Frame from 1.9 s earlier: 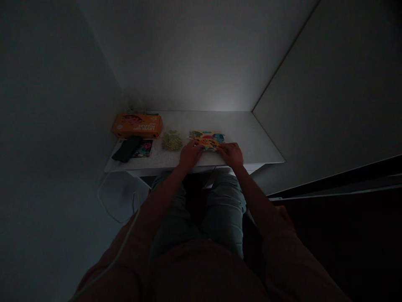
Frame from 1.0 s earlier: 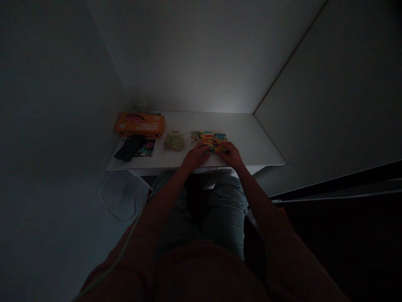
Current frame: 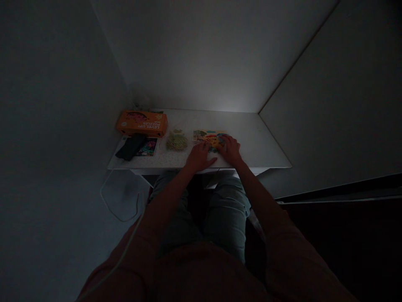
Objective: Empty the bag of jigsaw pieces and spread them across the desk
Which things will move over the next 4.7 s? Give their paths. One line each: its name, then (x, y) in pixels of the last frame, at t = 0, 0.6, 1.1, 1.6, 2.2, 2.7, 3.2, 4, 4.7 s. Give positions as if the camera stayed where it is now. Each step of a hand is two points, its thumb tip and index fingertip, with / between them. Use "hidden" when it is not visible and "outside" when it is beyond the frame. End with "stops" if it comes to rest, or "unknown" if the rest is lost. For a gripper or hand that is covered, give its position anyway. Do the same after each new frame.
left hand: (216, 158)/(211, 143) (218, 152)/(204, 136) (217, 153)/(211, 138) (217, 154)/(214, 142) (217, 154)/(215, 143) (216, 152)/(213, 145) (216, 153)/(212, 145) (215, 154)/(214, 144) (209, 155)/(207, 147)
right hand: (218, 146)/(219, 138) (216, 147)/(220, 138) (215, 148)/(219, 139) (217, 148)/(221, 135) (227, 141)/(227, 136) (225, 141)/(225, 135) (217, 144)/(222, 140) (217, 145)/(219, 139) (220, 142)/(225, 138)

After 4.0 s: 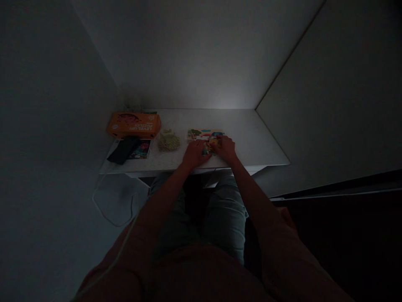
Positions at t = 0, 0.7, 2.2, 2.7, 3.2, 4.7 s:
orange and yellow jigsaw section: (214, 144) (216, 142) (211, 148) (211, 149) (211, 135) hidden
left hand: (210, 154)/(209, 143) (204, 155)/(202, 147) (214, 154)/(207, 147) (212, 156)/(209, 145) (189, 161)/(188, 146) (175, 151)/(158, 134)
right hand: (212, 144)/(214, 138) (215, 142)/(220, 137) (214, 150)/(215, 149) (213, 152)/(214, 147) (212, 137)/(214, 132) (164, 126)/(163, 122)

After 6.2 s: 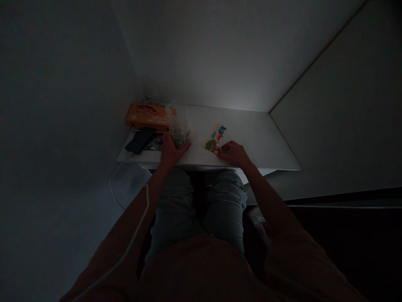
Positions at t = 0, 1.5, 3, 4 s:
blue and cream jigsaw section: (215, 140) (224, 143) (225, 139) (224, 140)
right hand: (218, 154)/(220, 152) (223, 161)/(222, 156) (227, 130)/(230, 125) (222, 140)/(228, 132)

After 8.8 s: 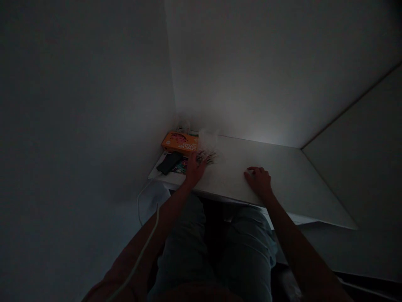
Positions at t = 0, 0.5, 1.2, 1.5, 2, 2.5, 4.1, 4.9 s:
clear bag of yellowish jigsaw pieces: (206, 149) (207, 121) (203, 130) stops
clear plastic zip bag: hidden hidden hidden (180, 123) (191, 105) (246, 137) (250, 164) (247, 157)
pile of teal and multicoloured jigsaw pieces: hidden hidden hidden hidden (188, 113) (243, 142) (248, 164) (245, 159)
left hand: (205, 157)/(204, 149) (202, 123)/(205, 120) (189, 126)/(183, 125) (176, 116)/(178, 118) (190, 84)/(188, 80) (246, 115)/(243, 109) (220, 148)/(223, 146) (218, 176)/(213, 161)
right hand: (246, 173)/(244, 169) (246, 172)/(247, 170) (246, 172)/(248, 169) (246, 172)/(248, 168) (246, 172)/(247, 169) (243, 173)/(249, 166) (257, 169)/(258, 164) (254, 150)/(258, 142)

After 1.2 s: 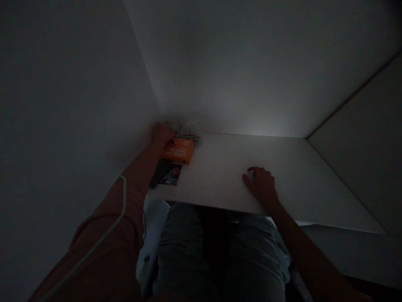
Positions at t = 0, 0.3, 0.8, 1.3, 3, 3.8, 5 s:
clear plastic zip bag: hidden (166, 126) (172, 105) (244, 140) (251, 167) (245, 163) (283, 137)
pile of teal and multicoloured jigsaw pieces: hidden hidden (171, 114) (237, 144) (248, 165) (243, 161) (232, 161)
left hand: (176, 127)/(169, 128) (160, 118)/(162, 121) (166, 79)/(162, 75) (238, 111)/(234, 103) (214, 150)/(217, 148) (214, 184)/(206, 166) (213, 184)/(206, 168)
right hand: (246, 175)/(248, 170) (246, 175)/(248, 170) (246, 175)/(247, 171) (242, 177)/(249, 167) (258, 171)/(259, 164) (253, 151)/(256, 140) (311, 113)/(309, 115)

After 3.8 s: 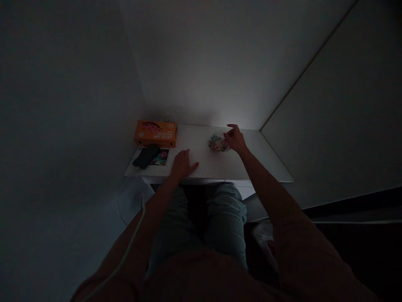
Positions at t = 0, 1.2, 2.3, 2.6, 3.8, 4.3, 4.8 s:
clear plastic zip bag: (219, 142) (242, 123) (226, 115) (174, 105) (154, 129) (154, 110) (157, 105)
pile of teal and multicoloured jigsaw pieces: (218, 143) (210, 144) (210, 144) (210, 144) (210, 144) (210, 144) (218, 143)
left hand: (197, 162)/(190, 149) (196, 162)/(190, 151) (197, 162)/(193, 151) (198, 163)/(192, 151) (161, 123)/(161, 120) (159, 117)/(159, 117) (212, 145)/(212, 136)
right hand: (224, 135)/(227, 127) (257, 108)/(256, 110) (239, 125)/(235, 124) (193, 107)/(193, 103) (230, 135)/(230, 135) stops

